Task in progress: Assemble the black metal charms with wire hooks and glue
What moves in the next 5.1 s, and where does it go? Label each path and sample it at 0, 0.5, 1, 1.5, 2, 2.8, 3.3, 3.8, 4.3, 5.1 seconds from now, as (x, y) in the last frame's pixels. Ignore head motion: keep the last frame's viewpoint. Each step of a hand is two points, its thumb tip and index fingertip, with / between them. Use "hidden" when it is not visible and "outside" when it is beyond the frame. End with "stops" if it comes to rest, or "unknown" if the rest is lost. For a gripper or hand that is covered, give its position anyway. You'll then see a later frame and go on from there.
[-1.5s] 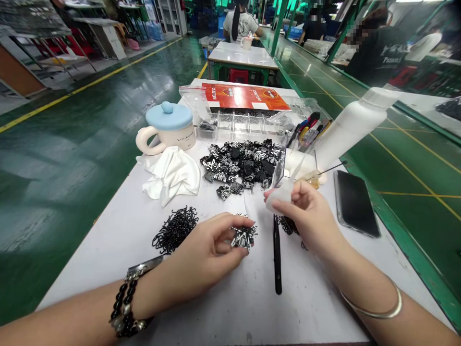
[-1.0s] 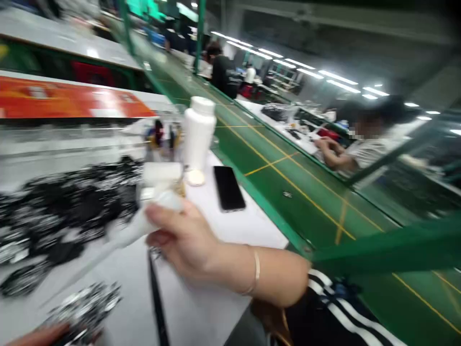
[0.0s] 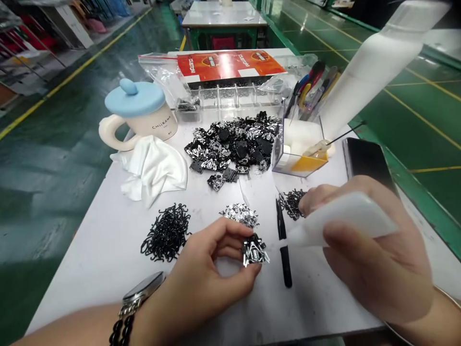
small white glue bottle: (342, 219) (335, 222) (343, 220) (344, 219) (261, 180) stops
black and silver metal charm: (254, 251) (253, 251) (253, 251) (253, 251) (261, 267) (269, 301) (252, 269) (235, 247) (235, 247) (240, 259)
tiny silver metal piece: hidden hidden hidden hidden hidden (250, 223) (269, 209) (255, 221) stops
left hand: (256, 264)/(252, 238) (256, 264)/(253, 237) (256, 266)/(251, 238) (256, 266)/(251, 239) (260, 286)/(261, 254) (259, 326)/(275, 293) (259, 298)/(253, 251) (244, 266)/(240, 226) (242, 272)/(238, 228) (246, 288)/(243, 239)
right hand: (331, 224)/(330, 220) (321, 228)/(323, 221) (328, 224)/(331, 220) (334, 217)/(338, 218) (263, 187)/(274, 173) (259, 220)/(253, 223) (272, 208)/(270, 209) (270, 220)/(255, 223) (263, 222)/(255, 219) (261, 225)/(256, 219)

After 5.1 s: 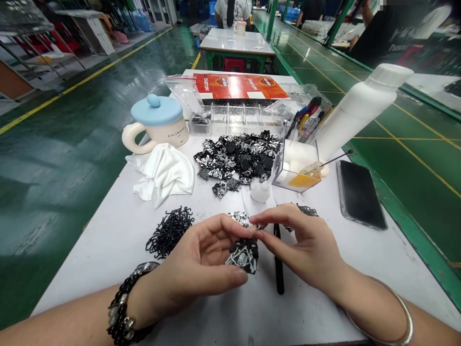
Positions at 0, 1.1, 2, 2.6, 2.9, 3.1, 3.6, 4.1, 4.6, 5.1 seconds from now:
black and silver metal charm: (243, 256) (248, 251) (248, 248) (250, 250) (251, 252) (253, 254) (256, 257) (256, 257) (260, 258) (255, 255)
tiny silver metal piece: (258, 227) (269, 245) (259, 243) hidden hidden hidden hidden hidden hidden hidden
left hand: (248, 278)/(247, 239) (246, 265)/(248, 237) (244, 263)/(252, 232) (247, 269)/(248, 239) (251, 268)/(250, 240) (252, 270)/(254, 242) (256, 270)/(257, 245) (257, 272)/(260, 247) (259, 272)/(265, 244) (252, 275)/(258, 245)
right hand: (261, 231)/(257, 224) (273, 249)/(269, 246) (260, 249)/(260, 242) (256, 252)/(256, 248) (256, 253)/(255, 250) (258, 257)/(258, 254) (262, 262)/(261, 260) (263, 265)/(262, 261) (265, 261)/(267, 263) (261, 259)/(259, 256)

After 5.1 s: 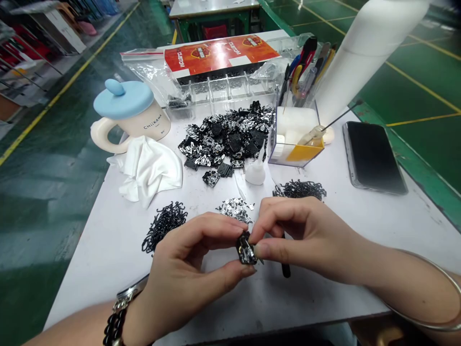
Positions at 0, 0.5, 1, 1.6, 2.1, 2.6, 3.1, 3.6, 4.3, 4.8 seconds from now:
black and silver metal charm: (246, 249) (246, 248) (245, 248) (243, 244) (241, 243) (237, 238) (245, 235) (241, 237) (237, 238) (235, 238)
black tweezers: (285, 268) (285, 268) (285, 268) (285, 268) (285, 268) (285, 268) (285, 268) (285, 268) (285, 268) (279, 254)
left hand: (246, 269)/(246, 239) (250, 267)/(243, 236) (248, 265)/(240, 237) (244, 262)/(239, 235) (245, 259)/(240, 234) (240, 253)/(233, 228) (249, 256)/(241, 227) (244, 249)/(241, 223) (239, 243)/(233, 207) (235, 246)/(234, 209)
right hand: (252, 253)/(252, 249) (252, 243)/(252, 246) (249, 245)/(250, 245) (248, 242)/(252, 251) (250, 245)/(249, 249) (257, 255)/(248, 246) (252, 249)/(252, 252) (258, 259)/(251, 244) (293, 217)/(268, 223) (292, 224)/(280, 237)

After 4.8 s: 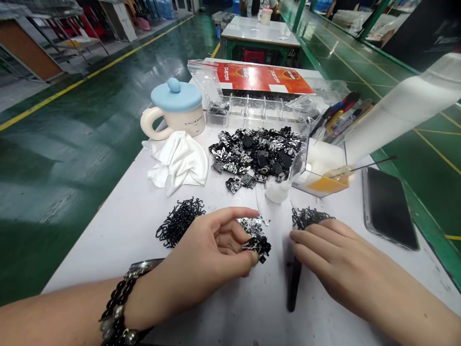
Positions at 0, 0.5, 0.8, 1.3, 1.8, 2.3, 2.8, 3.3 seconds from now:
black and silver metal charm: (258, 247) (259, 249) (261, 253) (261, 252) (262, 253) (262, 257) (263, 260) (264, 260)
black tweezers: (295, 274) (366, 275) (355, 271) (345, 248) (350, 275) (337, 300) (300, 297) (344, 271)
left hand: (259, 254)/(260, 219) (262, 258)/(261, 220) (263, 260)/(263, 222) (264, 259)/(266, 220) (265, 262)/(264, 225) (263, 263)/(268, 228) (263, 269)/(269, 240) (263, 268)/(269, 236)
right hand: (313, 249)/(296, 258) (341, 271)/(350, 271) (293, 262)/(306, 262) (295, 251)/(311, 251) (300, 270)/(314, 261) (289, 281)/(284, 276) (293, 288)/(294, 291) (301, 265)/(319, 298)

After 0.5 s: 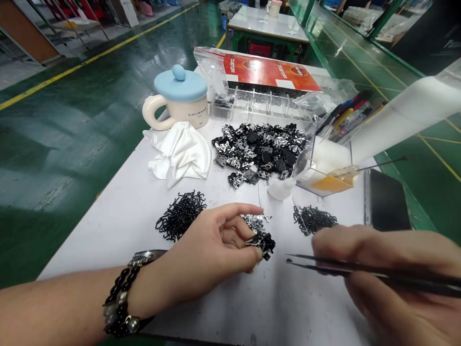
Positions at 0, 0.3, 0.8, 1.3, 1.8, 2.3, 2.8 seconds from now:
black and silver metal charm: (262, 244) (264, 248) (264, 247) (265, 249) (265, 252) (266, 255) (268, 255)
black tweezers: (375, 274) (362, 269) (353, 246) (359, 273) (343, 297) (306, 293) (351, 269)
left hand: (265, 253)/(265, 216) (266, 255)/(267, 218) (268, 254)/(270, 216) (268, 257)/(268, 221) (266, 259)/(272, 224) (266, 264)/(272, 236) (267, 263)/(274, 232)
right hand: (347, 269)/(357, 269) (296, 259)/(311, 259) (300, 247)/(317, 248) (304, 266)/(322, 258) (293, 277)/(288, 271) (298, 283)/(299, 287) (306, 262)/(324, 294)

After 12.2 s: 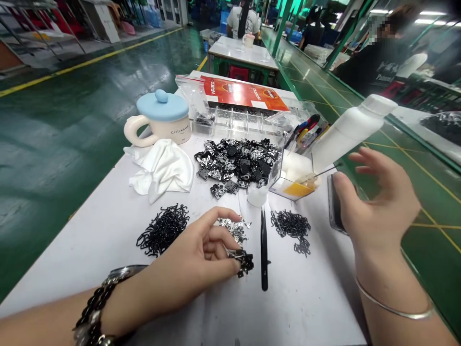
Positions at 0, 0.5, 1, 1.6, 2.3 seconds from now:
black and silver metal charm: (241, 261) (248, 266) (255, 282) (256, 289) (253, 277)
left hand: (237, 263)/(239, 223) (247, 268)/(245, 227) (250, 287)/(239, 247) (251, 293)/(229, 259) (250, 282)/(240, 252)

